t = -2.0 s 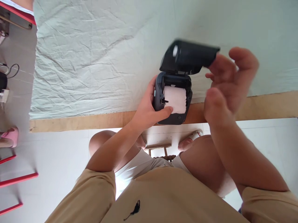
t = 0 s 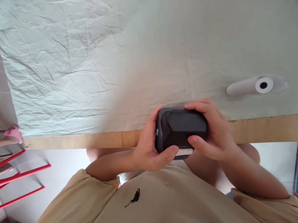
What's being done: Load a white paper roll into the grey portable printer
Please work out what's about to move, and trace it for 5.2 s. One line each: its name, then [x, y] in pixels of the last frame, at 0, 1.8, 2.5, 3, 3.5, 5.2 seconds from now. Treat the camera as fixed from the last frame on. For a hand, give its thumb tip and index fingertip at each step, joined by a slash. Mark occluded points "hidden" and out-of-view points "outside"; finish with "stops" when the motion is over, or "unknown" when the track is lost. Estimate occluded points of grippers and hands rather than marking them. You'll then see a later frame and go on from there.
grey portable printer: [181, 133] [186, 127] [181, 128] [178, 125] [178, 129] [176, 128]
thin white paper roll with wide black core: hidden hidden hidden hidden [180, 130] [214, 115]
thick white paper roll with narrow core: [250, 86] [250, 86] [250, 86] [250, 86] hidden [253, 71]
left hand: [175, 165]/[162, 106] [179, 138]/[179, 108] [154, 115]/[168, 108] [153, 105]/[159, 120] [163, 126]/[169, 109] [165, 122]/[169, 106]
right hand: [181, 138]/[181, 109] [191, 126]/[194, 111] [189, 135]/[181, 102] [178, 141]/[185, 108] [194, 118]/[193, 120] [229, 82]/[257, 61]

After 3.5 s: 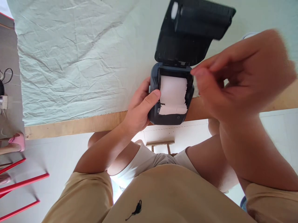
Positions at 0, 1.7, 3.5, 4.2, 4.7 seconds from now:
thin white paper roll with wide black core: [173, 93] [202, 66] stops
thick white paper roll with narrow core: hidden [243, 48] [186, 81] [171, 93] [172, 105]
left hand: [154, 81]/[163, 79] [157, 81]/[163, 77] [159, 87]/[162, 78] [166, 99]/[163, 79] [170, 110]/[160, 75]
right hand: [184, 71]/[185, 81] [221, 60]/[242, 32] [186, 89]/[175, 66] [160, 105]/[162, 99] [194, 78]/[188, 82]

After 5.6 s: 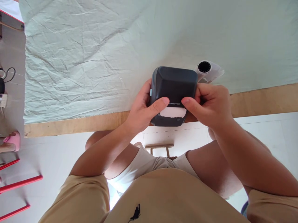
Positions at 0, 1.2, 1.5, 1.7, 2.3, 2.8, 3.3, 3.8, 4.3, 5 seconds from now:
thin white paper roll with wide black core: [203, 70] [203, 70] [203, 70] [203, 70] [203, 70] [203, 70] [203, 70] [203, 70] [201, 78] [202, 76]
thick white paper roll with narrow core: hidden hidden hidden hidden [175, 95] [188, 92] [251, 56] [245, 56] [237, 56] [237, 56]
left hand: [165, 97]/[165, 82] [147, 72]/[163, 87] [147, 73]/[154, 97] [150, 76]/[156, 98] [153, 78]/[165, 87] [158, 79]/[164, 80] [155, 80]/[164, 84] [154, 80]/[163, 80] [154, 80]/[164, 84] [145, 84]/[166, 86]
right hand: [175, 100]/[200, 106] [176, 98]/[196, 105] [173, 106]/[195, 101] [173, 102]/[193, 96] [187, 78]/[189, 84] [191, 94]/[185, 84] [216, 68]/[228, 55] [202, 83]/[209, 58] [190, 88]/[189, 73] [193, 87]/[191, 64]

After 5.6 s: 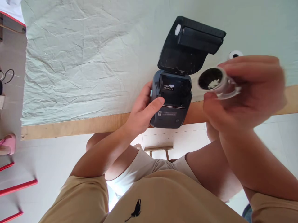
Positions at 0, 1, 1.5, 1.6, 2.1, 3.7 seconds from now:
thin white paper roll with wide black core: [214, 82] [173, 102] hidden hidden hidden hidden
left hand: [161, 94]/[165, 83] [168, 111]/[159, 75] [161, 109]/[161, 82] [160, 107]/[164, 87] [159, 104]/[163, 86] [158, 108]/[163, 85]
right hand: [174, 91]/[182, 64] [199, 95]/[209, 58] [176, 107]/[177, 76] [174, 108]/[176, 78] [167, 172]/[174, 179] unknown

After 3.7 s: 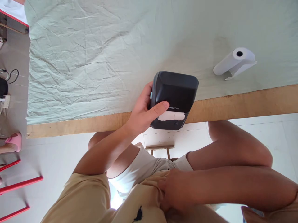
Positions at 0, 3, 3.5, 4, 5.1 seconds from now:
left hand: [159, 107]/[164, 84] [158, 104]/[163, 84] [140, 77]/[165, 87] unknown

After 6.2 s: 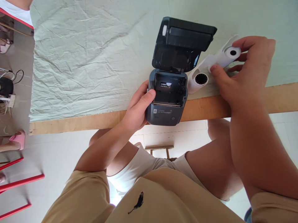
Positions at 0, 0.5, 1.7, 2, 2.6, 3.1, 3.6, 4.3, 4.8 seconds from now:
thick white paper roll with narrow core: [225, 58] [226, 64] [225, 64] [216, 67] [174, 81] [170, 83] [162, 97] [169, 112] hidden
left hand: [149, 83]/[162, 83] [147, 81]/[162, 83] [146, 86]/[163, 86] [155, 90]/[162, 85] [155, 93]/[163, 82] [154, 91]/[162, 83] [153, 89]/[163, 85] [164, 113]/[159, 75] [157, 104]/[163, 88]
right hand: [209, 73]/[225, 48] [210, 80]/[218, 55] [210, 70]/[237, 43] unknown

